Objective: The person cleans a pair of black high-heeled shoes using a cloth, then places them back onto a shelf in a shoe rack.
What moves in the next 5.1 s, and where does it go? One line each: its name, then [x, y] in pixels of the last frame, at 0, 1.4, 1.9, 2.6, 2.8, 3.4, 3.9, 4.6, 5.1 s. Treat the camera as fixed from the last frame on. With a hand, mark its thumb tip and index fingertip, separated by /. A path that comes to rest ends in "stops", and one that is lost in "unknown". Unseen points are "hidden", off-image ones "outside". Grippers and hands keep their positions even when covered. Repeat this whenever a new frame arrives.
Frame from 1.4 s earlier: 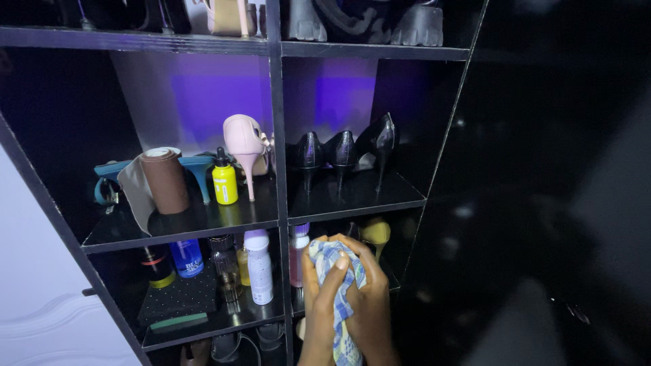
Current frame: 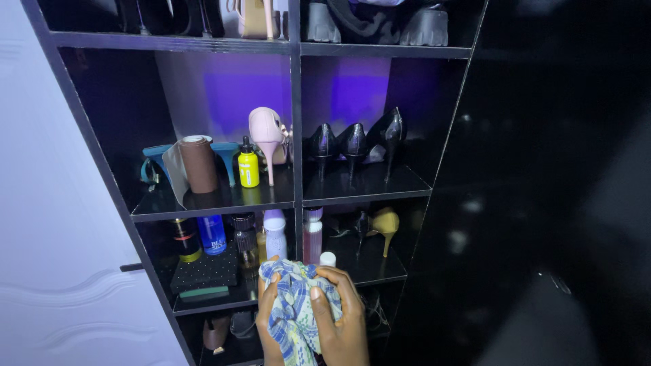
blue and white checked cloth: [297, 305] [347, 267] [348, 260] [348, 255] [348, 255] [350, 256] [351, 264] [363, 302] [348, 349]
glossy black high heel with beige insole: [356, 226] [356, 226] [356, 226] [356, 226] [356, 226] [356, 219] [358, 223] [371, 245] [369, 277]
left hand: [275, 280]/[280, 259] [328, 237]/[334, 233] [334, 233]/[338, 232] [339, 232]/[339, 228] [338, 231]/[340, 228] [341, 231]/[344, 230] [344, 236]/[349, 233] [357, 262]/[362, 257] [346, 287]/[357, 292]
right hand: [316, 287]/[315, 273] [369, 231]/[360, 236] [364, 228]/[361, 229] [355, 225]/[374, 214] [353, 224]/[375, 208] [349, 226]/[363, 209] [352, 232]/[367, 212] [368, 261]/[388, 237] [368, 318]/[391, 287]

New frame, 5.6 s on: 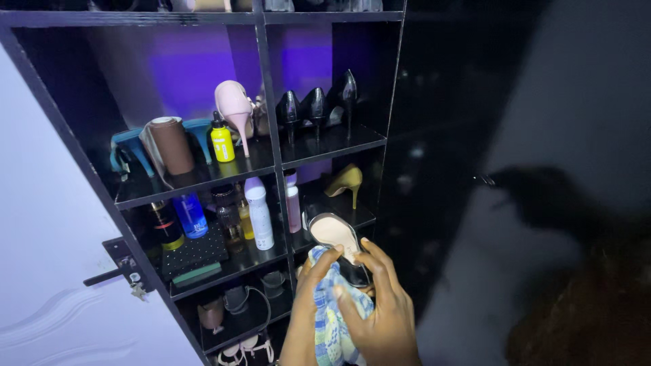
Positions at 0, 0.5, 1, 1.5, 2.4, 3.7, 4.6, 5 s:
blue and white checked cloth: [334, 310] [329, 346] outside [310, 363] [307, 262] [335, 232] [333, 212] [347, 206]
glossy black high heel with beige insole: [336, 240] [321, 272] [275, 271] [285, 274] [298, 335] [308, 277] [313, 241] [322, 244]
left hand: [337, 248]/[342, 246] [333, 287]/[319, 264] [301, 301]/[276, 270] [303, 340]/[282, 291] outside/[283, 310] [291, 311]/[293, 270] [321, 281]/[309, 239] [319, 287]/[311, 239]
right hand: [341, 290]/[360, 255] [331, 344]/[386, 277] outside/[357, 337] outside/[331, 322] [326, 262]/[327, 230] [312, 233]/[306, 224] [342, 234]/[343, 216] [354, 225]/[360, 207]

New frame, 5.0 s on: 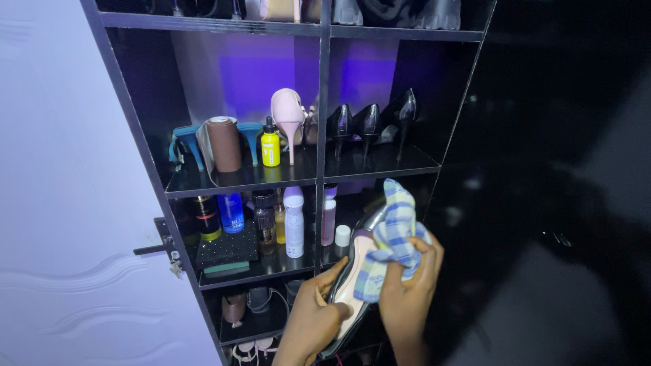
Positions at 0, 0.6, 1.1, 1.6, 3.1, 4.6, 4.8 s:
blue and white checked cloth: [392, 236] [405, 236] [360, 268] [342, 284] [362, 281] [379, 306] [370, 294]
glossy black high heel with beige insole: [358, 269] [340, 262] [337, 250] [315, 237] [339, 242] [325, 287] [328, 292]
left hand: [349, 315]/[347, 260] [337, 306]/[339, 268] [341, 295]/[337, 253] [318, 269]/[317, 245] [347, 269]/[339, 249] [318, 276]/[342, 290] [323, 281]/[344, 301]
right hand: [395, 257]/[405, 239] [414, 239]/[435, 215] [370, 280]/[366, 253] [336, 300]/[346, 272] [354, 293]/[371, 263] [374, 301]/[397, 301] [361, 300]/[381, 301]

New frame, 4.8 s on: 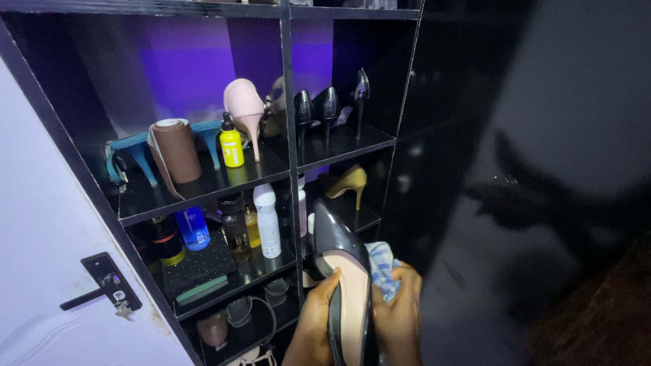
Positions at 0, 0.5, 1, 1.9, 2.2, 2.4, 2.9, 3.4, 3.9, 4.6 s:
blue and white checked cloth: [382, 269] [381, 265] [399, 238] [408, 235] [411, 222] [401, 213] [395, 193] [389, 183] [383, 175] [380, 167]
glossy black high heel with beige insole: [344, 280] [346, 273] [357, 252] [420, 195] [435, 178] [435, 165] [425, 135] [404, 115] [398, 103] [392, 102]
left hand: [336, 270]/[362, 283] [334, 262]/[354, 265] [344, 233]/[366, 236] [388, 183]/[411, 199] [388, 180]/[407, 193] [387, 185]/[391, 189] [383, 164]/[386, 168] [379, 154]/[380, 159] [373, 150]/[376, 154] [362, 139]/[368, 143]
right hand: [376, 277]/[394, 273] [375, 290]/[372, 263] [376, 337]/[388, 256] [429, 232]/[449, 197] [442, 206]/[458, 176] [441, 193]/[457, 165] [425, 152]/[441, 129] [406, 123]/[421, 103] [401, 104]/[410, 93] [393, 102]/[400, 96]

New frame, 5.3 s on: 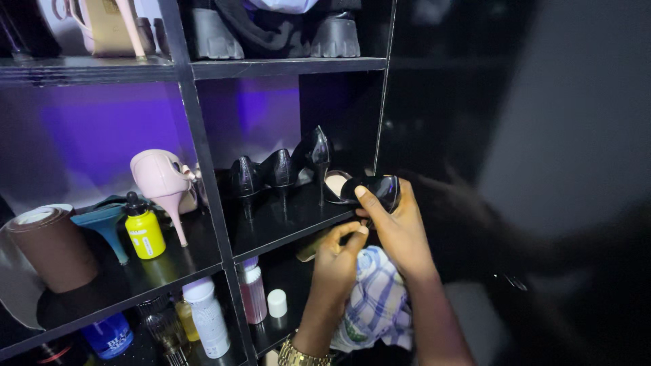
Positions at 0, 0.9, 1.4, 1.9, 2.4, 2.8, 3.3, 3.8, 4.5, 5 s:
blue and white checked cloth: [376, 303] [379, 297] [364, 294] [362, 283] [355, 271] [355, 270] [355, 270] [354, 272] stops
textured black high heel: [244, 179] [244, 179] [244, 179] [244, 179] [241, 176] [242, 172] [239, 168] [231, 174] [236, 181] [243, 179]
left hand: [364, 229]/[365, 225] [371, 221]/[389, 215] [357, 215]/[375, 220] [342, 222]/[357, 229] [339, 219]/[350, 229] [341, 213]/[348, 224] [338, 220]/[343, 232] [340, 220]/[347, 230] [340, 223]/[354, 224] [338, 236]/[351, 224]
right hand: [362, 190]/[374, 184] [360, 197]/[378, 191] [354, 181]/[365, 157] [256, 201]/[257, 141] [244, 197]/[238, 151] [244, 189]/[246, 145] [242, 183]/[242, 140] [241, 191]/[236, 156] [236, 200]/[238, 165] [238, 195]/[245, 139]

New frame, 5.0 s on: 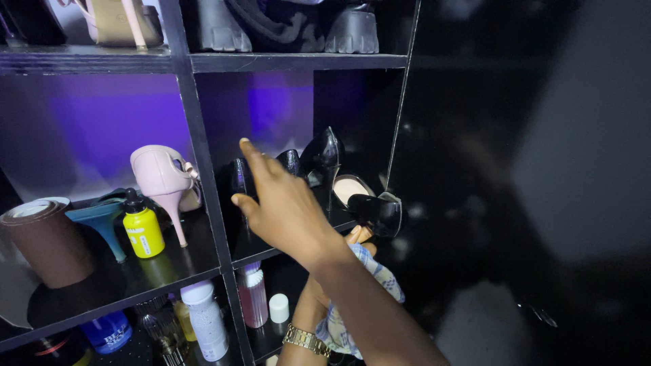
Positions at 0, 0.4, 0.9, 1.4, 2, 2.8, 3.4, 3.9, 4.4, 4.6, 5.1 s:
blue and white checked cloth: [362, 293] [363, 306] [370, 300] [350, 259] [349, 242] [350, 246] [354, 249] [354, 243] [352, 239] [352, 241] [355, 252]
glossy black high heel with beige insole: [370, 207] [366, 197] [379, 198] [383, 191] [381, 190] [380, 155] [355, 139] [356, 140] [353, 143] stops
left hand: [348, 247]/[364, 235] [354, 239]/[372, 241] [362, 225]/[373, 241] [333, 199]/[330, 194] [336, 179]/[347, 186] [330, 179]/[339, 190] [340, 167]/[344, 186] [340, 162]/[339, 171] [334, 163]/[325, 186] [335, 164]/[321, 183] [341, 174]/[315, 186]
right hand: [239, 200]/[250, 138] [378, 164]/[381, 152] [370, 206]/[408, 174] [376, 196]/[403, 177] [372, 200]/[394, 173] [371, 165]/[402, 135] [341, 140]/[366, 117] [338, 140]/[359, 123] [341, 141]/[362, 126] [343, 146]/[368, 132] [355, 160]/[382, 135]

